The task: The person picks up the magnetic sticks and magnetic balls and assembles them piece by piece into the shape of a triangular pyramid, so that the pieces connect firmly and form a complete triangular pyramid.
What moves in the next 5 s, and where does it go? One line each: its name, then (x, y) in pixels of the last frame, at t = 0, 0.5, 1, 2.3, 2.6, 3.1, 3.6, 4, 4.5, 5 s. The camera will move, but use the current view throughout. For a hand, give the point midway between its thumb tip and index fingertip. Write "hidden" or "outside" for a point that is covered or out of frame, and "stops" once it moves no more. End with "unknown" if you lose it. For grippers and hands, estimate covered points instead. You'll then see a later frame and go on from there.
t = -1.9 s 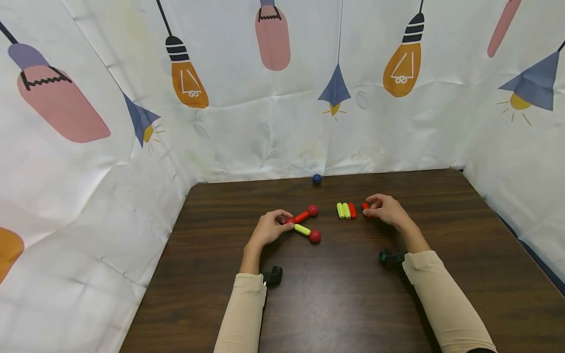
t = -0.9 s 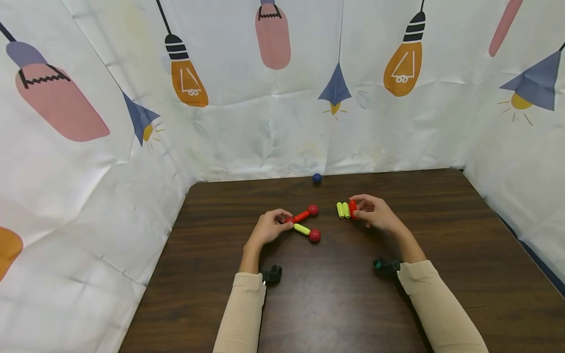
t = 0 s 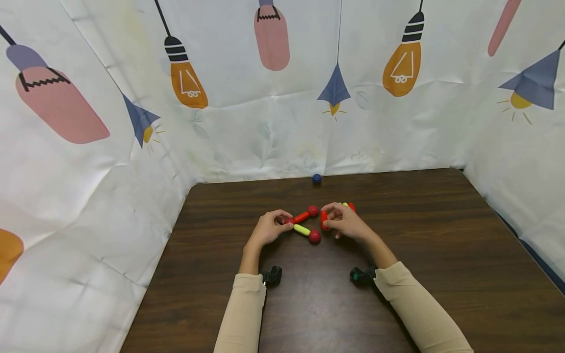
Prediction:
right hand: (314, 219) (309, 220) (308, 220) (309, 221) (309, 221) (308, 222) (308, 217) (307, 217) (318, 210) (348, 200)

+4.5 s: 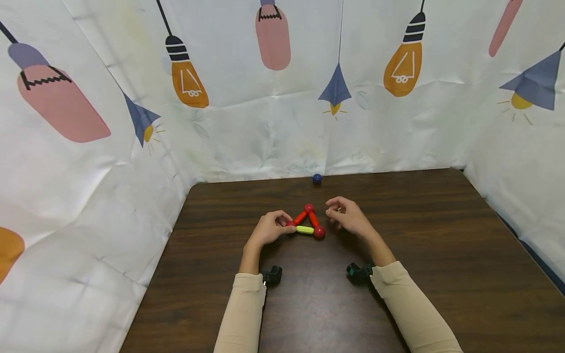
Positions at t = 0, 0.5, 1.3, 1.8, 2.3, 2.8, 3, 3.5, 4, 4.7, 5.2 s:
red magnetic stick: (353, 210) (353, 210) (358, 210) (360, 209) (358, 200) (351, 200) (349, 201) (333, 205) (323, 206) (314, 205) (313, 206)
right hand: (319, 210) (348, 200) (351, 208) (354, 209) (351, 200) (343, 204) (341, 205) (324, 209) (314, 208) (306, 206) (304, 207)

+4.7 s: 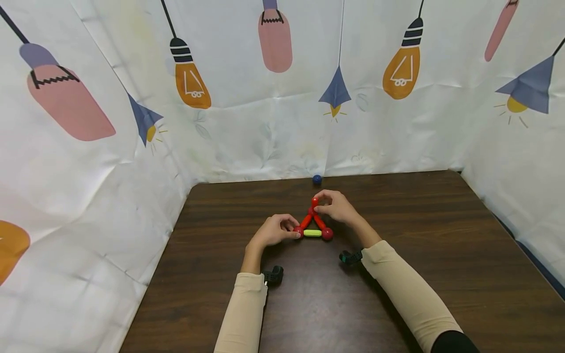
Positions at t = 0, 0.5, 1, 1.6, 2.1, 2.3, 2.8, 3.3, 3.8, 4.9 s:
yellow magnetic stick: (346, 211) (346, 211) (346, 211) (346, 211) (346, 211) (346, 210) (350, 210) (355, 210) (355, 206) (329, 216)
right hand: (306, 206) (304, 207) (304, 209) (324, 200) (340, 203) (339, 206) (343, 207) (349, 211) (347, 206) (320, 218)

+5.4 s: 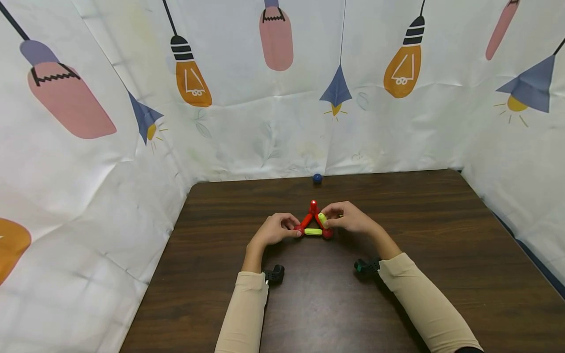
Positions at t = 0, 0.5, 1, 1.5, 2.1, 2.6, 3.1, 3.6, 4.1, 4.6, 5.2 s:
magnetic ball-and-stick base: (313, 226) (313, 226) (313, 226) (313, 226) (313, 226) (313, 225) (313, 223) (317, 222) (319, 223) (321, 224) (326, 230)
red magnetic stick: (313, 206) (314, 206) (314, 206) (314, 206) (314, 206) (312, 205) (308, 203) (308, 205) (309, 206) (310, 209) (312, 218)
yellow magnetic stick: (341, 208) (341, 208) (341, 208) (341, 208) (341, 208) (341, 208) (341, 210) (343, 210) (351, 209) stops
right hand: (314, 223) (314, 224) (312, 225) (313, 224) (334, 202) (335, 202) (331, 206) (335, 208) (342, 209) stops

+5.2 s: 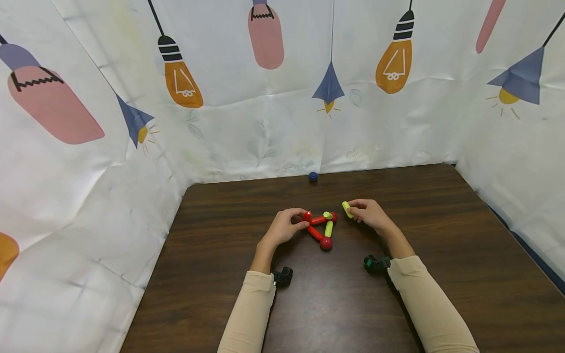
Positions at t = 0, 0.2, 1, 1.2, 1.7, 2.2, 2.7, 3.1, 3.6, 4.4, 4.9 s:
magnetic ball-and-stick base: (321, 228) (321, 229) (309, 222) stops
red magnetic stick: (319, 220) (319, 220) (305, 214) (305, 214) (306, 214) (307, 214) (308, 213) hidden hidden hidden hidden
red magnetic stick: (307, 217) (306, 216) (295, 210) (294, 210) (295, 210) (299, 211) (301, 211) (304, 212) stops
yellow magnetic stick: (328, 216) (328, 215) (314, 207) stops
yellow magnetic stick: (348, 209) (346, 210) (321, 218) (317, 219) stops
left hand: (302, 221) (301, 221) (287, 214) (288, 213) (289, 212) (293, 213) (294, 213) stops
right hand: (340, 209) (338, 210) (313, 219) (310, 221) (306, 223) (306, 224) (306, 225) (306, 225) (312, 220) (309, 215) (307, 215)

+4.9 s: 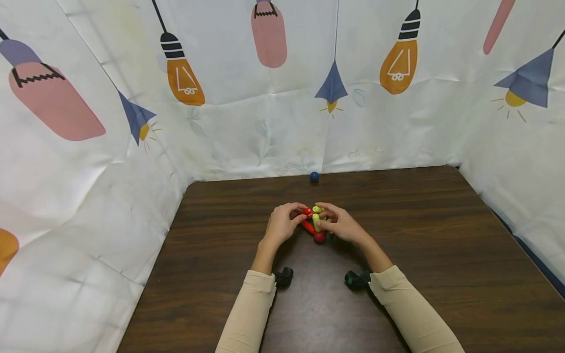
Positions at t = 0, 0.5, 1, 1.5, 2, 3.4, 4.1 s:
left hand: (299, 214) (299, 213) (300, 213) (297, 216) (293, 219) (289, 224) (286, 228)
right hand: (308, 215) (310, 214) (310, 214) (310, 215) (310, 215) (327, 190) (309, 180)

